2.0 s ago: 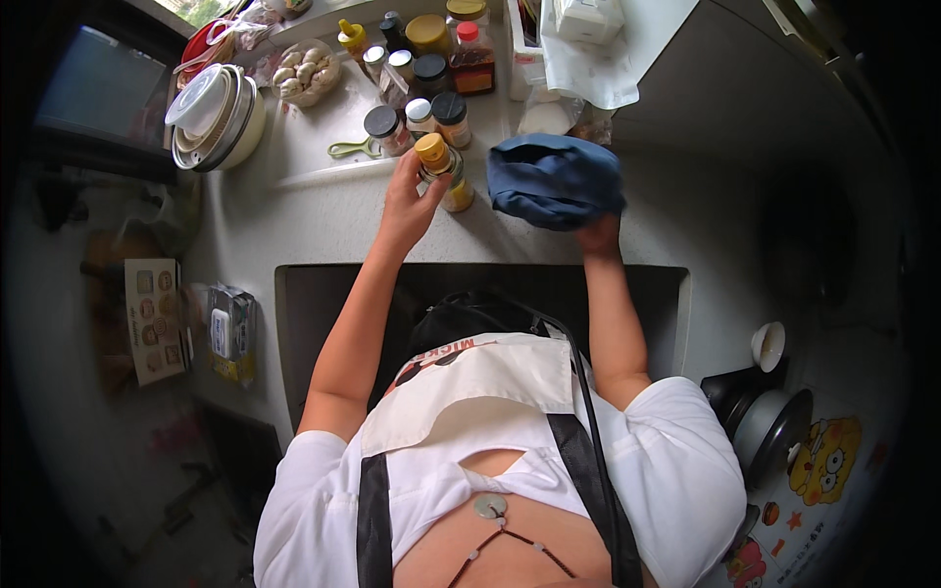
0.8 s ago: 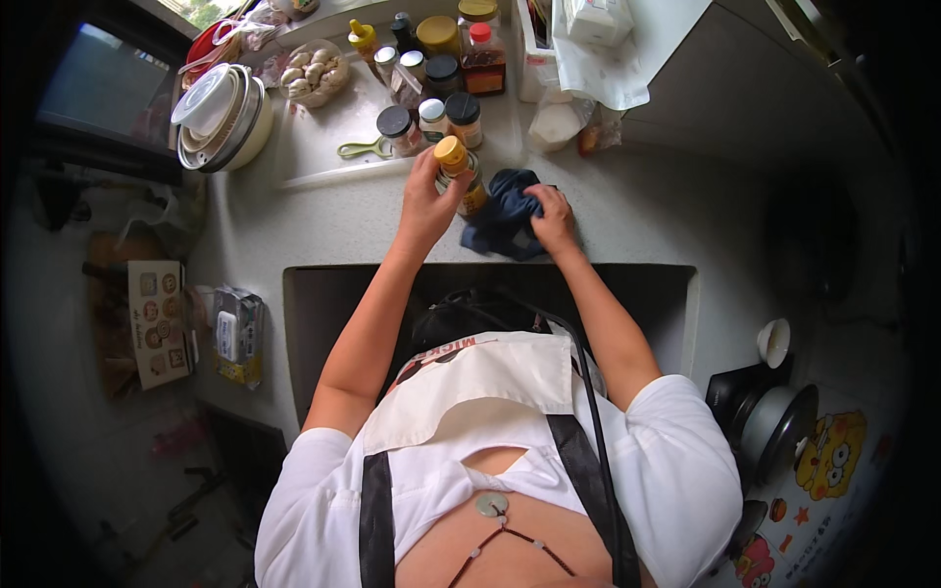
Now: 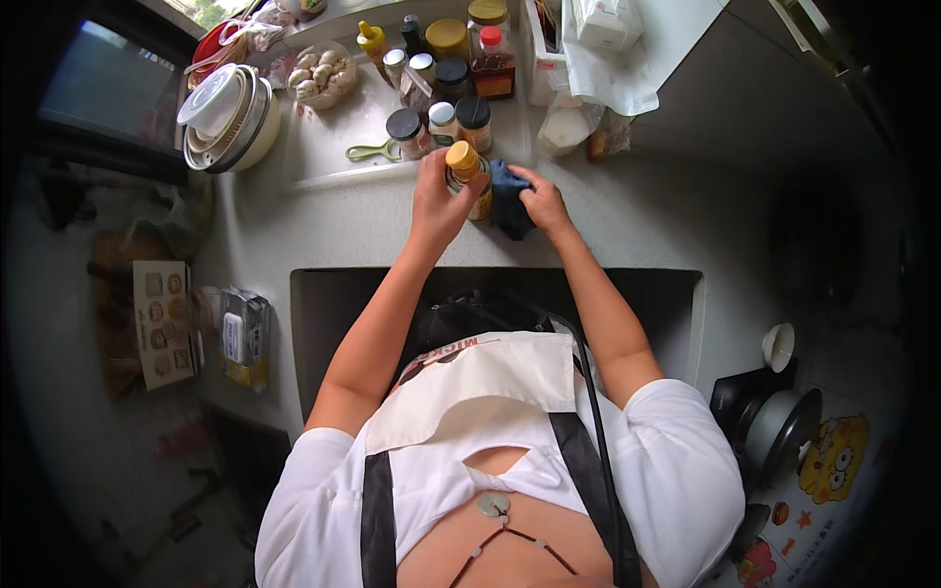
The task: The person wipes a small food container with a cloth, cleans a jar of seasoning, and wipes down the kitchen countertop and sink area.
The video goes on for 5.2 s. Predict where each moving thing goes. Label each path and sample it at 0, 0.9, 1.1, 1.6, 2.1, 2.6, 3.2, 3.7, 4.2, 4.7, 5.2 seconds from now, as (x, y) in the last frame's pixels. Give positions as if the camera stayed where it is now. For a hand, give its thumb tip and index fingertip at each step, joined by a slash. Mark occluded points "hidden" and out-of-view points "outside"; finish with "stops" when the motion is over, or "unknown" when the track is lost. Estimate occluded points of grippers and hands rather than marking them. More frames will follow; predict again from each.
blue cloth: (510, 200) (501, 200) (501, 200) (500, 209) (504, 224) (509, 258) (297, 448) (255, 487) (241, 495) (233, 477) (227, 472)
left hand: (484, 177)/(460, 155) (472, 189)/(459, 149) (478, 192)/(462, 152) (488, 186)/(457, 153) (494, 188)/(444, 147) (424, 266)/(409, 247) (309, 448)/(303, 438) (253, 499)/(254, 485) (245, 503)/(242, 488) (226, 492)/(229, 483) (221, 483)/(225, 475)
right hand: (525, 193)/(510, 169) (508, 210)/(512, 169) (509, 211)/(513, 163) (511, 208)/(503, 174) (516, 225)/(517, 188) (515, 262)/(505, 223) (296, 447)/(279, 425) (243, 489)/(234, 476) (230, 498)/(222, 492) (227, 460)/(222, 458) (199, 434)/(195, 441)

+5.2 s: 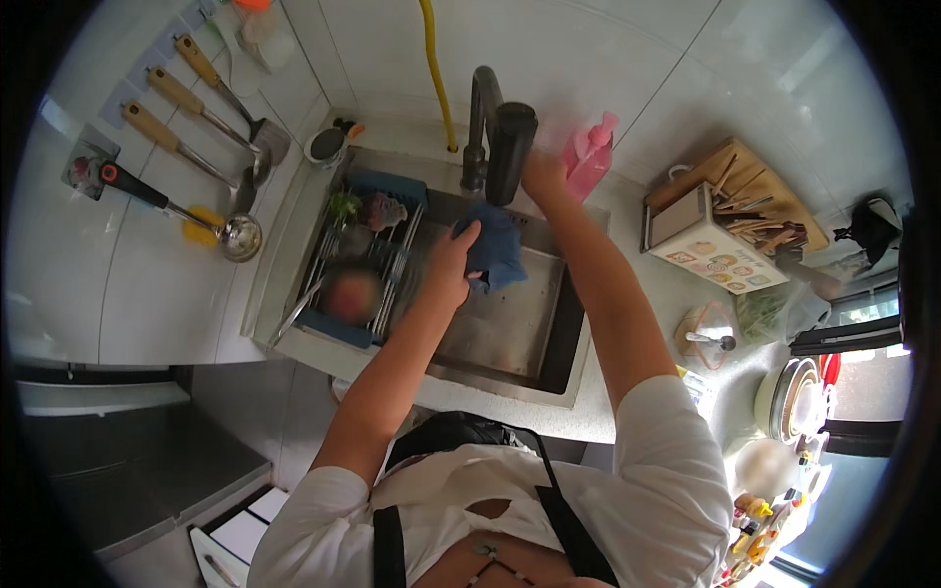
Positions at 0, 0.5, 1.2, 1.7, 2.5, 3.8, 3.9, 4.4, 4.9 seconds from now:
blue cloth: (494, 245) (487, 244) (485, 244) (495, 246) (486, 244) (505, 238) (495, 226) (514, 234) (500, 241)
left hand: (475, 222)/(476, 221) (477, 219)/(475, 220) (476, 220)/(477, 220) (482, 223)/(484, 222) (452, 217)/(466, 218) (465, 207)/(466, 205) (435, 200)/(433, 198) (450, 214)/(453, 212) (471, 200)/(483, 205)
right hand: (526, 165)/(513, 145) (518, 151)/(516, 146) (502, 159)/(512, 160) (509, 157)/(516, 169) (520, 226)/(495, 221) (542, 208)/(544, 209) (560, 220)/(558, 214) (550, 190)/(537, 192) (554, 216)/(537, 209)

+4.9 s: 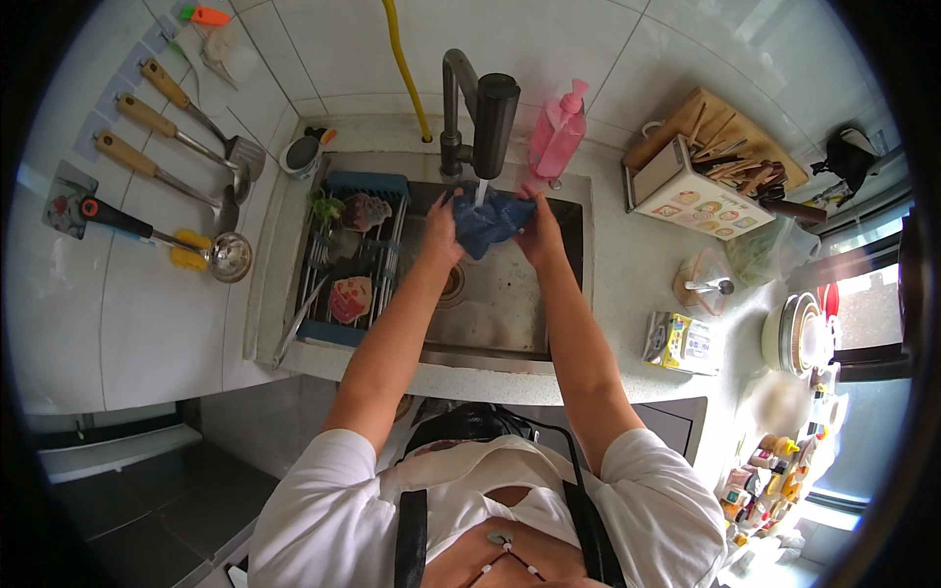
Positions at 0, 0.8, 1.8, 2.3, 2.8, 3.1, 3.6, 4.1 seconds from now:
blue cloth: (490, 220) (476, 210) (486, 211) (490, 219) (483, 210) (485, 222) (465, 224) (476, 235)
left hand: (455, 184)/(467, 188) (445, 191)/(466, 192) (432, 193)/(425, 199) (446, 184)/(444, 197) (442, 186)/(442, 169) (482, 223)/(469, 185) (440, 192)/(449, 194) (441, 206)/(436, 213)
right hand: (538, 188)/(521, 185) (494, 205)/(498, 176) (538, 189)/(532, 184) (538, 178)/(527, 174) (512, 169)/(496, 153) (515, 158)/(503, 146) (519, 200)/(513, 194) (503, 207)/(490, 208)

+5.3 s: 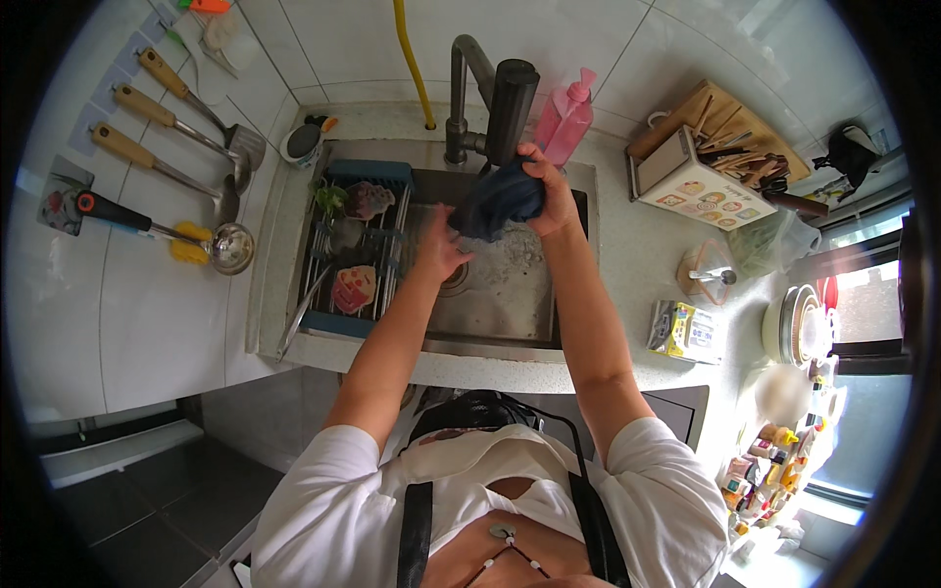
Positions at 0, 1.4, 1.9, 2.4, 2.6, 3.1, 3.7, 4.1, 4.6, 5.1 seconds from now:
blue cloth: (497, 200) (480, 206) (484, 191) (488, 210) (482, 213) (484, 211) (483, 218) (477, 210) (499, 198) (495, 201)
left hand: (445, 208)/(457, 208) (432, 190)/(460, 184) (472, 169)/(483, 168) (466, 194)/(471, 192) (453, 211)/(467, 223) (464, 179)/(466, 175) (447, 193)/(468, 192) (448, 174)/(459, 172) (459, 206)/(462, 196) (465, 167)/(473, 164)
right hand: (527, 165)/(523, 150) (512, 170)/(515, 158) (483, 195)/(498, 174) (503, 171)/(505, 179) (490, 204)/(490, 187) (524, 209)/(501, 201) (492, 225)/(489, 173) (497, 207)/(496, 193) (514, 186)/(515, 169) (504, 193)/(516, 178)

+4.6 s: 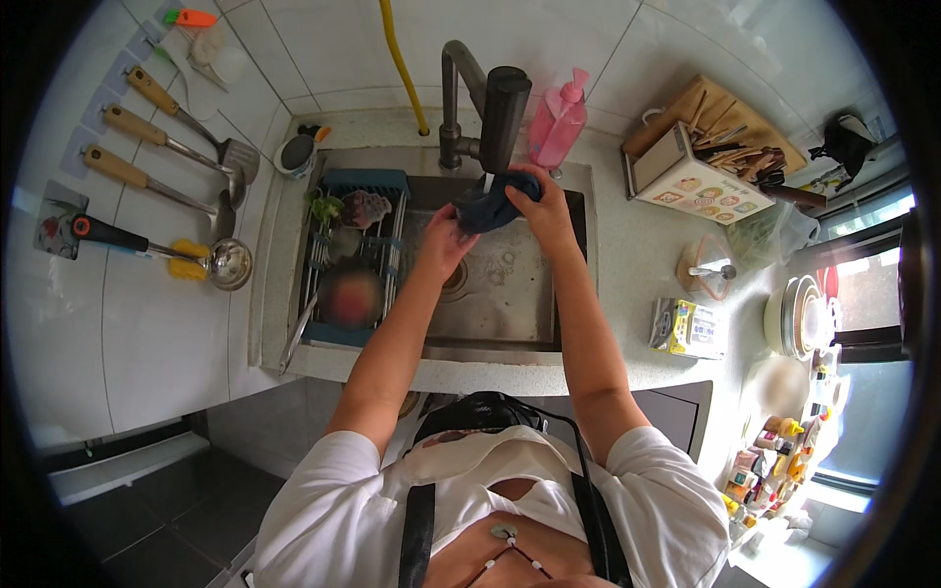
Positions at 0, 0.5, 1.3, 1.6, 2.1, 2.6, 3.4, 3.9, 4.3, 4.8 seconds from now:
left hand: (455, 212)/(458, 202) (460, 173)/(468, 170) (460, 188)/(470, 185) (465, 181)/(475, 173) (466, 176)/(474, 189) (461, 183)/(458, 172) (483, 197)/(472, 179) (472, 210)/(473, 182) (472, 178)/(474, 177) (469, 175)/(477, 187)
right hand: (509, 190)/(511, 173) (501, 199)/(512, 182) (510, 177)/(502, 178) (488, 194)/(514, 170) (488, 184)/(489, 184) (514, 180)/(494, 186) (510, 183)/(510, 178) (525, 185)/(521, 178) (486, 201)/(504, 185) (492, 181)/(490, 185)

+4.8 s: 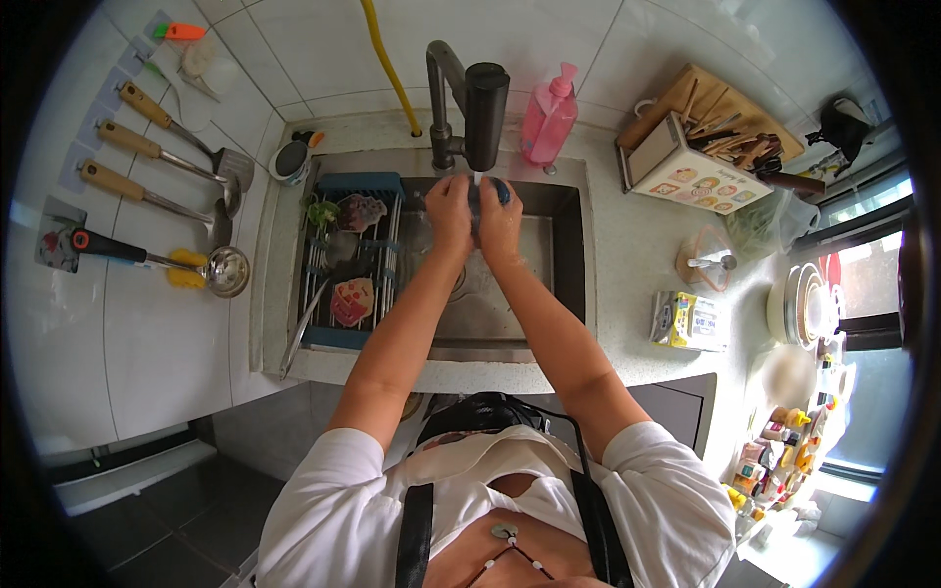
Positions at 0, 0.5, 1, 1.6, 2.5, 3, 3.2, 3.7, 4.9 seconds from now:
blue cloth: (476, 203) (477, 213) (483, 204) (484, 214) (457, 244) (446, 246) (464, 261) (509, 291) (541, 288)
left hand: (461, 175)/(469, 186) (461, 195)/(456, 184) (459, 170)/(471, 174) (473, 181)/(472, 188) (432, 210)/(433, 216) (411, 226)/(422, 229) (432, 233)/(446, 237) (507, 274)/(521, 273) (520, 287)/(536, 276)
right hand: (483, 180)/(482, 183) (486, 184)/(474, 190) (478, 200)/(493, 181) (487, 188)/(478, 191) (477, 129)/(478, 117) (504, 247)/(487, 208) (498, 281)/(479, 237) (535, 284)/(519, 257) (542, 310)/(546, 305)

